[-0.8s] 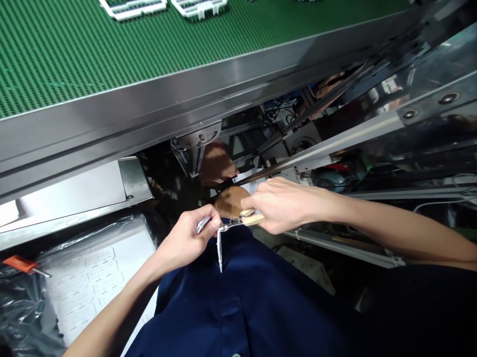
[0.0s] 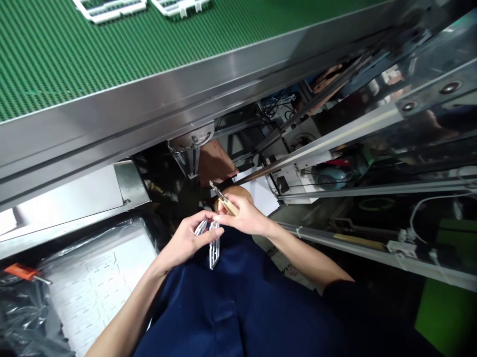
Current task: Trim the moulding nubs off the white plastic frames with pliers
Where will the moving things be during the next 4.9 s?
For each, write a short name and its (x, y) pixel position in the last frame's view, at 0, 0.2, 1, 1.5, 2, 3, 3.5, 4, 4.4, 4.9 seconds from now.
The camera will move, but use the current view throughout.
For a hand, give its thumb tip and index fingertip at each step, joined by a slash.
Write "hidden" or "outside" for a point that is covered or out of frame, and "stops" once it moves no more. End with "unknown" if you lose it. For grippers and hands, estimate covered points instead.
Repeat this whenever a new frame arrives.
pliers with tan handles: (224, 200) (232, 202) (230, 213) (230, 202) (232, 199) (209, 210) (226, 205) (227, 204) (226, 205) (230, 202)
white plastic frame: (214, 246) (208, 239) (194, 235) (191, 228) (190, 213) (189, 218) (207, 208) (209, 205) (208, 206) (212, 204)
bunch of white plastic frames: (200, 228) (193, 241) (187, 246) (192, 243) (191, 228) (183, 228) (183, 229) (185, 227) stops
left hand: (223, 229)/(221, 221) (207, 218)/(213, 212) (190, 208)/(210, 209) (188, 201)/(206, 202) (176, 192)/(192, 188) (189, 193)/(188, 194) (188, 200)/(191, 197) (181, 196)/(190, 196) (183, 198)/(189, 196) (166, 193)/(187, 196)
right hand: (216, 222)/(223, 214) (227, 215)/(231, 211) (233, 217)/(233, 210) (230, 210)/(235, 210) (221, 214)/(227, 210) (197, 230)/(204, 219) (219, 205)/(212, 213) (224, 204)/(214, 210) (222, 204)/(213, 212) (227, 203)/(215, 208)

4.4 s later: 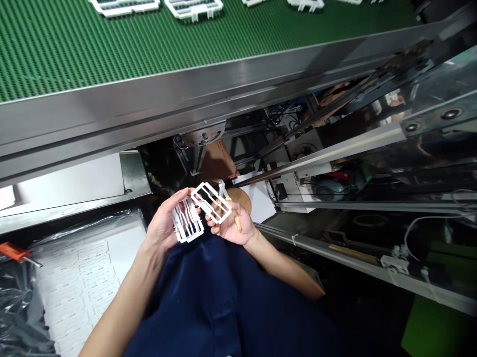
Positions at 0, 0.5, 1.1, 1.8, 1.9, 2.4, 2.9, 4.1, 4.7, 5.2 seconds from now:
pliers with tan handles: (230, 203) (235, 200) (215, 204) (231, 191) (230, 195) (247, 191) (240, 188) (234, 214) (235, 223) (234, 222)
white plastic frame: (212, 202) (216, 200) (196, 213) hidden hidden hidden hidden hidden hidden hidden
bunch of white plastic frames: (187, 220) (187, 217) (187, 218) outside outside hidden (153, 223) (183, 220) (190, 220) (194, 220)
white plastic frame: (125, 5) (125, 5) (125, 5) (125, 5) (125, 5) (136, 14) (204, 208) (207, 236) (211, 240) (212, 242)
left hand: (189, 192)/(195, 191) (172, 185)/(192, 190) (189, 187)/(193, 187) outside outside outside (181, 195)/(186, 199) (205, 218)/(207, 224) (210, 219)/(208, 227) (214, 219)/(207, 229)
right hand: (226, 202)/(217, 209) (232, 201)/(219, 205) (202, 213)/(206, 213) (219, 194)/(220, 191) (221, 196)/(221, 191) (234, 192)/(235, 196) (221, 203)/(229, 199) (232, 221)/(228, 213) (253, 221)/(243, 215) (255, 216)/(248, 216)

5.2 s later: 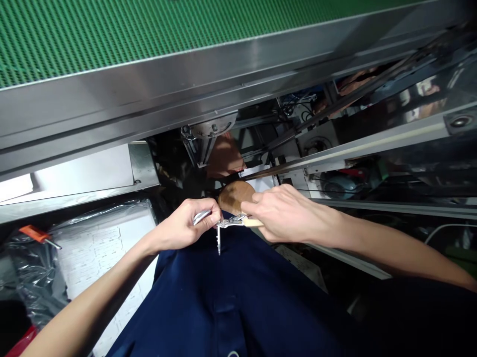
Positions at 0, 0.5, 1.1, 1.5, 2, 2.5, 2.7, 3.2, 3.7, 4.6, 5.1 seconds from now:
pliers with tan handles: (242, 220) (253, 198) (248, 198) (247, 214) (248, 215) (251, 200) (244, 203) (242, 196) stops
bunch of white plastic frames: (201, 216) (206, 218) (198, 228) (199, 237) (202, 240) (203, 221) (204, 219) (203, 217) (202, 217) (197, 219) (197, 221)
white plastic frame: (218, 238) (218, 228) (213, 225) (215, 233) (218, 236) (212, 208) (214, 206) (213, 204) (212, 203) (207, 202) (206, 202)
left hand: (222, 217)/(215, 226) (229, 224)/(227, 215) (220, 216)/(228, 205) (225, 226)/(233, 219) (227, 231)/(235, 229) (213, 197)/(220, 184) (213, 195)/(220, 182) (211, 193)/(217, 180) (210, 191)/(216, 177) (206, 194)/(208, 175) (208, 196)/(207, 176)
right hand: (264, 215)/(257, 214) (244, 206)/(254, 208) (248, 205)/(245, 198) (255, 215)/(251, 209) (263, 216)/(256, 215) (243, 211)/(245, 213) (236, 218)/(238, 215) (232, 209)/(234, 212) (230, 208)/(232, 209) (230, 215)/(231, 210) (230, 214)/(230, 208)

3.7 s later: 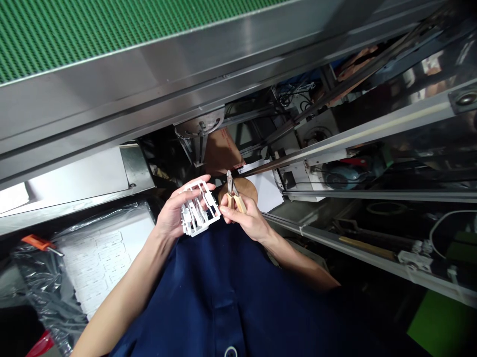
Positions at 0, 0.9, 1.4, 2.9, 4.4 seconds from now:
pliers with tan handles: (233, 193) (234, 194) (234, 193) (220, 178) (160, 195)
bunch of white plastic frames: (194, 218) (187, 222) (186, 224) (167, 233) (97, 280)
white plastic frame: (203, 203) (197, 203) (195, 204) (162, 206) (106, 243)
left hand: (201, 192)/(207, 177) (194, 195)/(197, 175) (196, 197)/(195, 176) (160, 202)/(145, 179) (93, 244)/(65, 224)
right hand: (221, 208)/(224, 208) (221, 215)/(222, 210) (221, 215)/(221, 208) (198, 207)/(203, 193) (152, 228)/(154, 212)

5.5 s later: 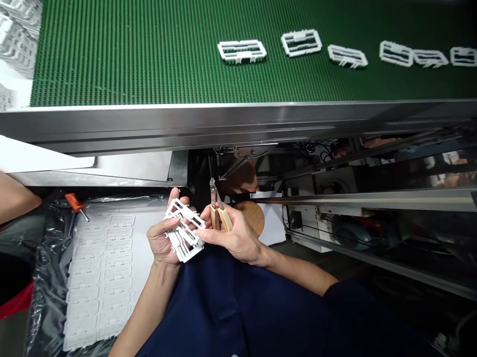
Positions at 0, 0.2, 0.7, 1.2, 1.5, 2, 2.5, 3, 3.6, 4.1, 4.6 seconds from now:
pliers with tan handles: (217, 207) (217, 208) (215, 215) (219, 212) (220, 213) (220, 214) (217, 217) (224, 212) (232, 206) (235, 207) (221, 214)
bunch of white plastic frames: (184, 243) (186, 244) (181, 250) (175, 257) (172, 266) (170, 268) (172, 261) (178, 259) (176, 249) (179, 241) (179, 239)
white plastic frame: (186, 221) (188, 222) (182, 229) (172, 234) (168, 239) (168, 242) (172, 238) (183, 233) (193, 220) (197, 220) (185, 226)
left hand: (179, 218)/(173, 192) (181, 219)/(176, 193) (176, 226)/(167, 198) (168, 233)/(158, 203) (171, 239)/(157, 207) (170, 240)/(157, 209) (167, 237)/(160, 207) (186, 237)/(173, 203) (141, 217)/(174, 200) (145, 211)/(173, 202) (152, 208)/(170, 201)
right hand: (197, 239)/(204, 220) (196, 242)/(204, 222) (194, 253)/(202, 229) (199, 246)/(203, 227) (200, 248)/(204, 228) (200, 250)/(203, 229) (197, 253)/(202, 231) (207, 233)/(210, 223) (213, 224)/(217, 214) (216, 224)/(219, 216) (203, 230)/(209, 222)

